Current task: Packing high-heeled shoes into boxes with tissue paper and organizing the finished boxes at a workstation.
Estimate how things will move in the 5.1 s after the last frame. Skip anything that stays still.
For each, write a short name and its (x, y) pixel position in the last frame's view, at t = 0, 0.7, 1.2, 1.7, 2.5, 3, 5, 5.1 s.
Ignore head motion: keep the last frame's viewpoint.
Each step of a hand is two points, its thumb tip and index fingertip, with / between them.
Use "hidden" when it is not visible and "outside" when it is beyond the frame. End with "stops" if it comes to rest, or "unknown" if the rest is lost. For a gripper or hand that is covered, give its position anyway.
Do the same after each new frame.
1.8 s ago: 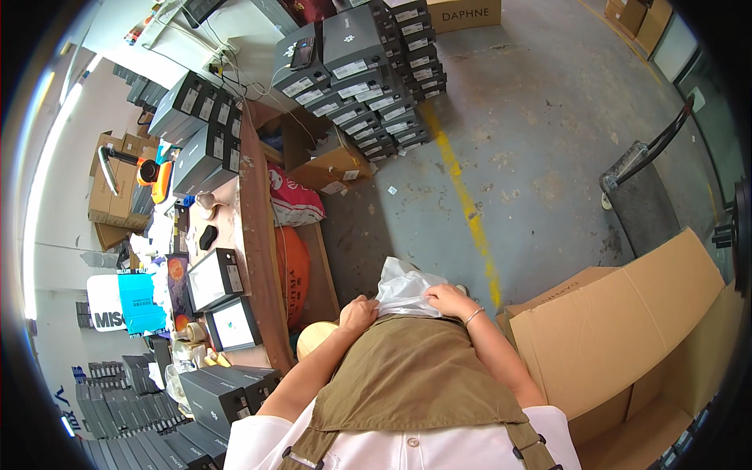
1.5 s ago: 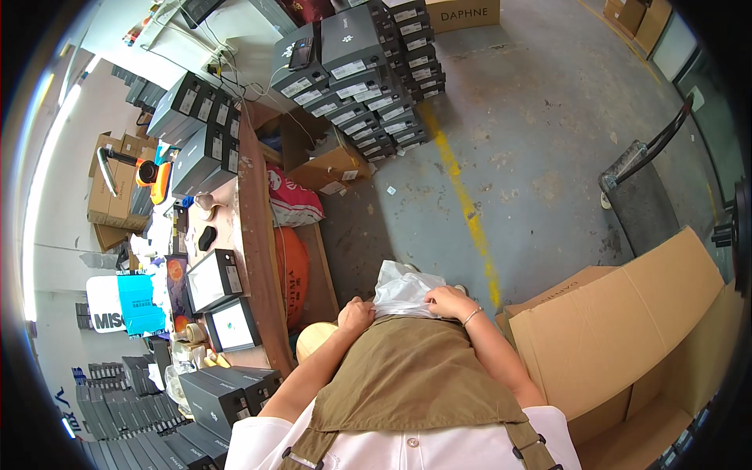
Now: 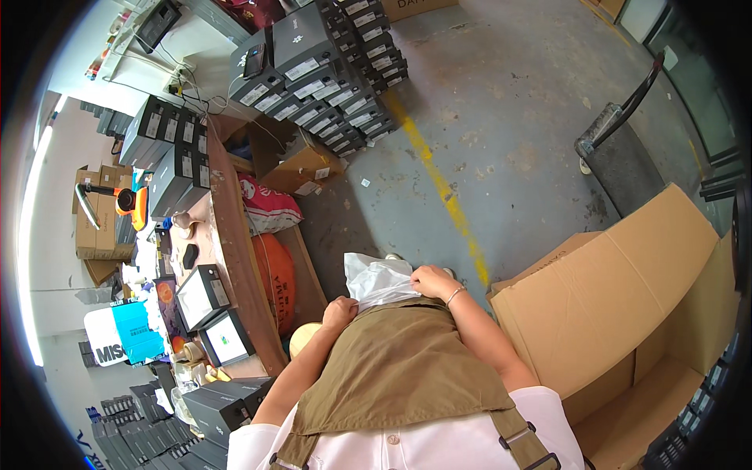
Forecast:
white translucent shoe bag: (377, 280) (377, 285) (370, 283) (377, 277) (382, 285) (381, 288) (373, 194) (387, 180)
left hand: (355, 306)/(356, 303) (354, 310)/(349, 304) (354, 312)/(349, 313) (340, 292)/(343, 288) (351, 310)/(356, 303) (352, 311)/(355, 307) (342, 213)/(343, 215) (355, 203)/(355, 207)
right hand: (415, 285)/(414, 285) (412, 289)/(412, 288) (416, 290)/(410, 288) (412, 297)/(406, 295) (420, 289)/(417, 289) (421, 289)/(415, 288) (406, 195)/(405, 195) (420, 186)/(419, 188)

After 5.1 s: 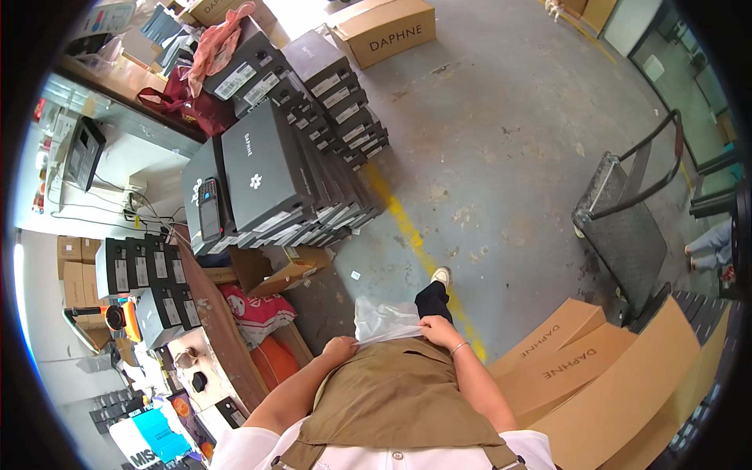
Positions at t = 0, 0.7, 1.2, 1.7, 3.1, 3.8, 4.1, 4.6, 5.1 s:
white translucent shoe bag: (385, 321) (403, 295) (422, 305) (439, 306) (438, 312) (355, 339) (307, 360) (277, 423) outside
left hand: (356, 347)/(357, 346) (378, 340)/(380, 339) (391, 334)/(394, 327) (415, 336)/(414, 331) (412, 339)/(412, 334) (360, 385)/(362, 381) (333, 406)/(329, 396) (287, 454)/(285, 451) outside
right hand: (422, 330)/(419, 328) (442, 336)/(438, 334) (444, 342)/(442, 342) (452, 337)/(452, 336) (457, 341)/(457, 339) (396, 341)/(399, 339) (339, 374)/(342, 370) (261, 353)/(257, 349) (200, 363)/(191, 354)

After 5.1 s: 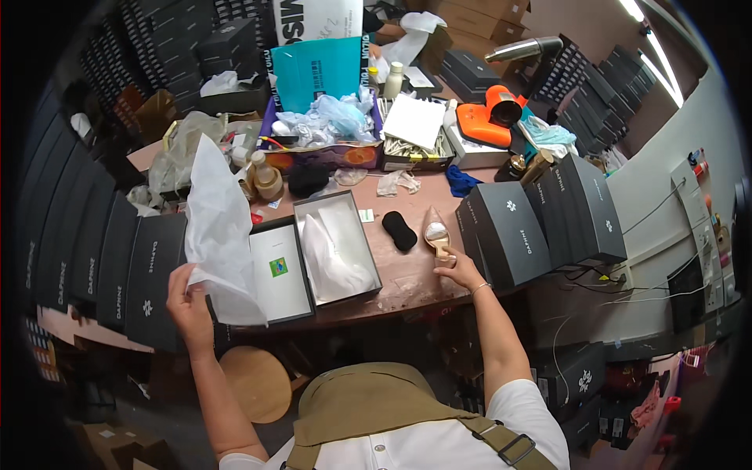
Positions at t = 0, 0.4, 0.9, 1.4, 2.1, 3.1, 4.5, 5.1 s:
white translucent shoe bag: (221, 235) (308, 208) (314, 217) (298, 177) (323, 196) (383, 176) (370, 246) (372, 250)
pink glitter high-heeled shoe: (437, 235) (425, 234) (387, 200) (354, 211) (379, 188) (332, 237) (335, 266) (335, 272)
left hand: (198, 281)/(195, 267) (258, 237)/(266, 216) (256, 206)/(253, 211) (284, 219)/(279, 224) (326, 228)/(322, 228) (399, 246)/(388, 233) (334, 240)/(354, 246) (333, 246)/(351, 249)
right hand: (437, 268)/(445, 247) (482, 248)/(455, 241) (451, 214)/(426, 210) (438, 214)/(407, 215) (432, 210)/(413, 205) (414, 226)/(380, 239) (350, 233)/(352, 225) (348, 238)/(346, 231)

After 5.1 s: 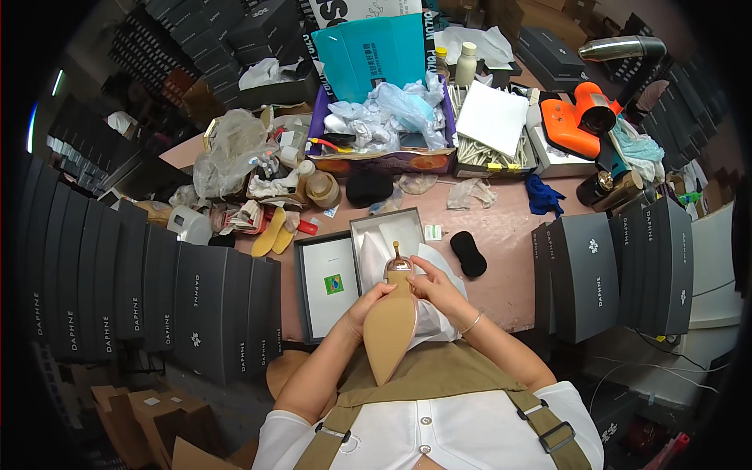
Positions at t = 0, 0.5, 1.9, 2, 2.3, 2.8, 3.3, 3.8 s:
white translucent shoe bag: (435, 294) (451, 225) (461, 251) (467, 249) (364, 304) (348, 271) (414, 238) (433, 237)
pink glitter high-heeled shoe: (392, 315) (393, 284) (401, 318) (401, 320) (427, 281) (428, 266) (409, 298) (396, 284)
left hand: (392, 286)/(412, 289) (394, 269)/(411, 269) (415, 311)/(410, 318) (417, 316)/(409, 321) (326, 263)/(329, 261) (301, 289)/(300, 286) (422, 327)/(420, 301) (428, 314)/(437, 292)
right hand: (410, 277)/(409, 260) (401, 255)/(401, 219) (442, 248)/(422, 234) (441, 252)/(421, 239) (503, 267)/(485, 268) (500, 268)/(483, 266) (489, 269)/(468, 263) (472, 279)/(451, 252)

